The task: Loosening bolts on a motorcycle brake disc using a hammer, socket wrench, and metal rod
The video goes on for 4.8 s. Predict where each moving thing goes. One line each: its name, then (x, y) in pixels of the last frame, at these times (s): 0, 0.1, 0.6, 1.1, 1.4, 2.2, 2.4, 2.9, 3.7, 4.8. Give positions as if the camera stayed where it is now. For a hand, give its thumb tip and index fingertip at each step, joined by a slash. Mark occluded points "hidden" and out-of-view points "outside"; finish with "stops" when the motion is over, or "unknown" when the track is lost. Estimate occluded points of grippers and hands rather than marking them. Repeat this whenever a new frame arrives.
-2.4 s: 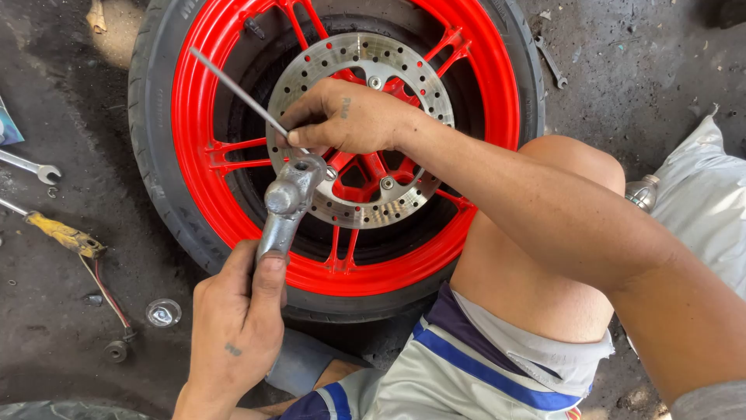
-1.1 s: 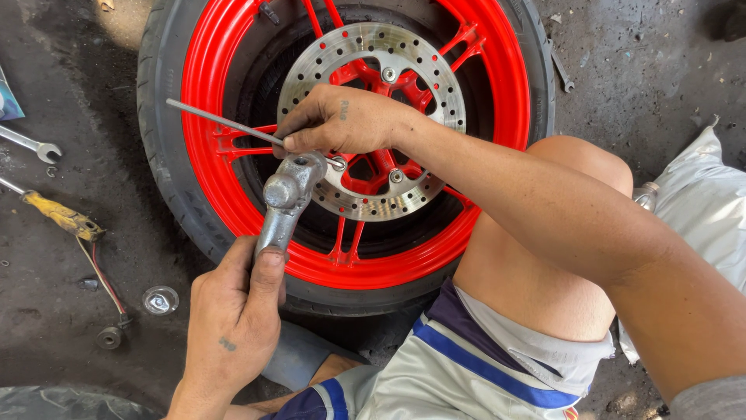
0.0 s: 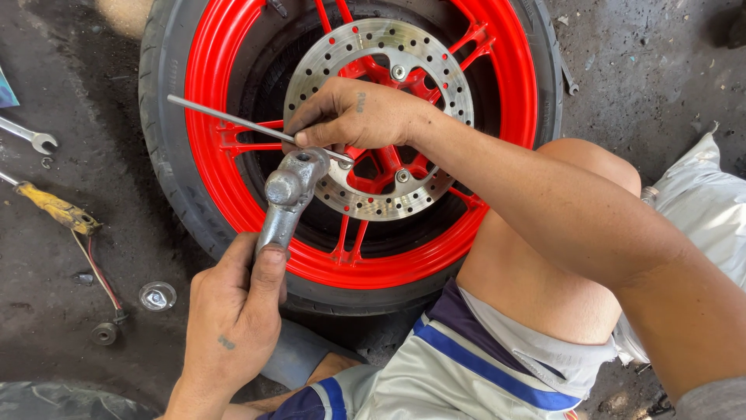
ball-peen hammer with steel pipe handle: (286, 205) (287, 206) (298, 209) (335, 199) (346, 205) (323, 201) (322, 200) (328, 198) (330, 192) (336, 195)
long thin metal hex key: (256, 128) (257, 132) (251, 141) (254, 135) (257, 139) (257, 144) (254, 144) (258, 143) stops
left hand: (276, 248)/(282, 278) (277, 248)/(282, 281) (290, 250)/(289, 282) (326, 236)/(313, 249) (335, 246)/(318, 254) (315, 238)/(302, 256) (316, 235)/(296, 253) (322, 238)/(301, 254) (324, 226)/(307, 244) (332, 235)/(300, 248)
right hand: (297, 142)/(285, 148) (295, 147)/(283, 150) (291, 150)/(277, 161) (292, 149)/(282, 159) (294, 150)/(285, 161) (293, 155)/(288, 166) (291, 156)/(285, 166) (290, 154)/(284, 164) (241, 145)/(219, 147) (245, 146)/(226, 147)

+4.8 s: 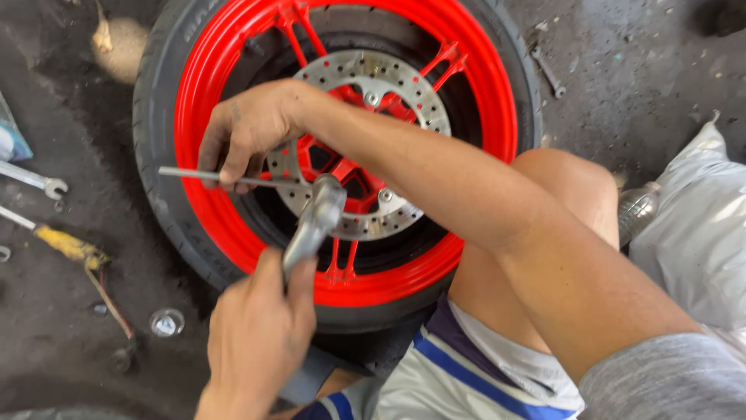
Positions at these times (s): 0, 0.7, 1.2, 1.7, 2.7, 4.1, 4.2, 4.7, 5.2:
ball-peen hammer with steel pipe handle: (312, 228) (2, 184) (73, 170) (148, 175) (183, 181) (194, 180) (194, 177) (168, 166) (168, 175)
left hand: (310, 267)/(281, 280) outside (3, 141)/(41, 168) (111, 151)/(137, 175) (119, 152)/(101, 167) (127, 149)/(114, 164) (126, 146)/(113, 164) (124, 138)/(113, 152) (116, 137)/(103, 170)
right hand: (228, 186)/(211, 188) (253, 184)/(225, 177) (279, 209)/(281, 205) (179, 205)/(169, 172) (422, 164)/(451, 142) (509, 206)/(506, 217) (509, 204)/(509, 217) (201, 209)/(166, 150) (184, 192)/(192, 167)

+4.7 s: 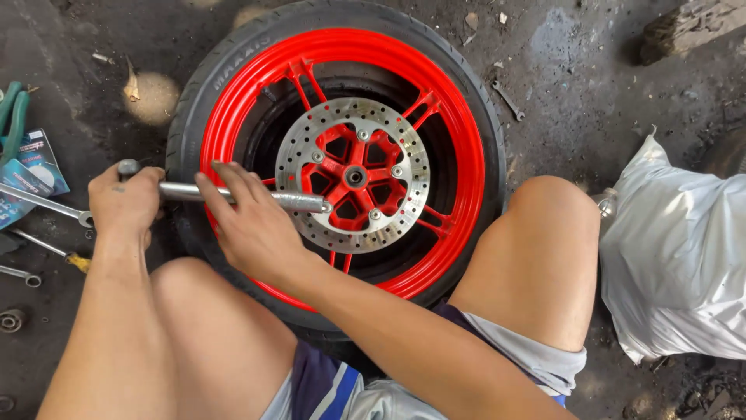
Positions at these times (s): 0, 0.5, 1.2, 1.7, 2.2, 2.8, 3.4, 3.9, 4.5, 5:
ball-peen hammer with steel pipe handle: (196, 192) (195, 200) (202, 213) (203, 227) (204, 245) (203, 222) (221, 217) (216, 226) (212, 241) (229, 253)
red motorcycle wheel with tire and brake disc: (347, 173) (347, 173) (347, 173) (347, 173) (347, 173) (347, 173) (354, 170) (356, 177) (352, 184) (366, 187)
left hand: (157, 172)/(148, 184) (151, 171)/(140, 199) (158, 193)/(148, 200) (155, 215)/(148, 224) (160, 241)/(155, 249) (158, 211)/(143, 224) (164, 202)/(165, 216) (161, 214)/(162, 225) (144, 223)/(149, 241) (163, 237)/(170, 251)
right hand: (225, 226)/(200, 177) (209, 213)/(216, 192) (220, 221)/(227, 205) (182, 249)/(228, 220) (186, 262)/(231, 231) (183, 262)/(222, 217) (508, 116)/(498, 132) (504, 141)/(487, 140) (493, 179)/(503, 177) (506, 202)/(489, 208)

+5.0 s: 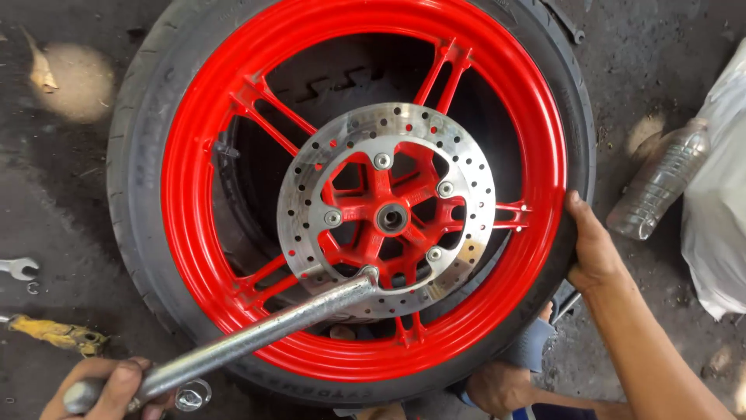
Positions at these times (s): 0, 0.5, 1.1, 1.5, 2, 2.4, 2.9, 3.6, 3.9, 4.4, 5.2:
ball-peen hammer with steel pipe handle: (227, 346) (223, 365) (234, 376) (242, 372) (247, 378) (285, 381) (297, 396) (290, 380) (219, 344) (208, 329) (174, 293)
red motorcycle wheel with tire and brake disc: (375, 201) (342, 187) (342, 196) (343, 189) (343, 189) (348, 184) (345, 195) (354, 190) (355, 181) (362, 189) (362, 189)
left hand: (132, 366)/(149, 374) (135, 418)/outside outside outside outside outside outside outside/(258, 410) (146, 396)/(163, 372) (113, 351)/(133, 354) (76, 294)/(90, 304)
right hand: (571, 195)/(541, 199) (550, 176)/(537, 187) (535, 213)/(529, 201) (539, 247)/(529, 236) (543, 250)/(531, 244) (541, 252)/(530, 245) (545, 258)/(539, 248) (485, 59)/(480, 50) (533, 116)/(532, 108) (544, 144)/(530, 145) (548, 181)/(530, 175)

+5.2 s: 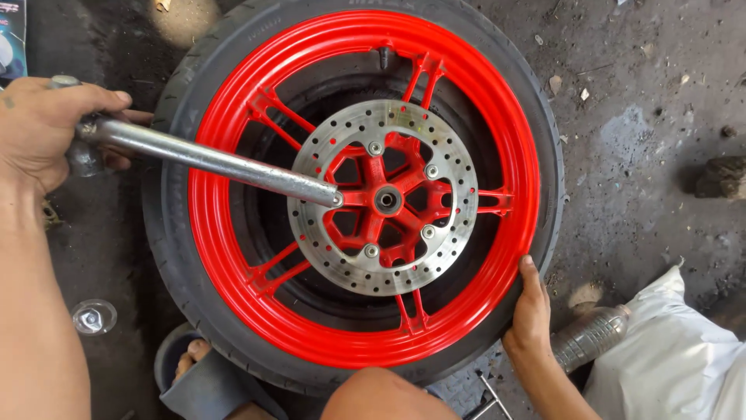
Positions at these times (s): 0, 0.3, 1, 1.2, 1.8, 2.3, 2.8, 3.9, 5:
ball-peen hammer with steel pipe handle: (192, 154) (192, 160) (193, 189) (191, 201) (255, 293) (265, 294) (221, 184) (284, 276) hidden
left hand: (128, 93)/(127, 110) (122, 90)/(107, 119) (104, 133)/(82, 150) (97, 151)/(83, 178) (160, 336)/(187, 348) (185, 339)/(209, 368) (125, 164)/(123, 192) (200, 334)/(227, 349) unknown
right hand: (527, 258)/(513, 253) (552, 221)/(525, 227) (539, 129)/(534, 117) (540, 130)/(537, 118) (541, 125)/(539, 117) (540, 124)/(536, 119) (539, 232)/(537, 229) (548, 138)/(536, 137) (540, 123)/(539, 134)

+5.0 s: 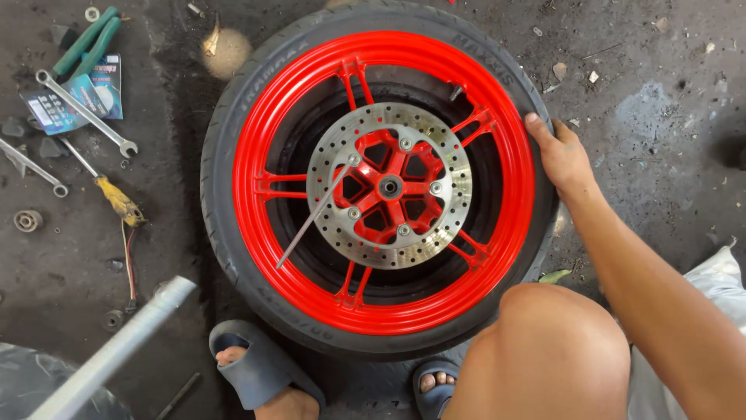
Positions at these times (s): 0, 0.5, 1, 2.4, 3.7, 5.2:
ball-peen hammer with steel pipe handle: hidden hidden (105, 184) (164, 157) (164, 157) hidden
long thin metal hex key: (315, 213) (315, 213) (315, 213) (312, 214) (338, 172) (334, 172)
right hand: (527, 114)/(534, 125) (533, 124)/(558, 131) (533, 134)/(552, 139) (527, 171)/(561, 149) stops

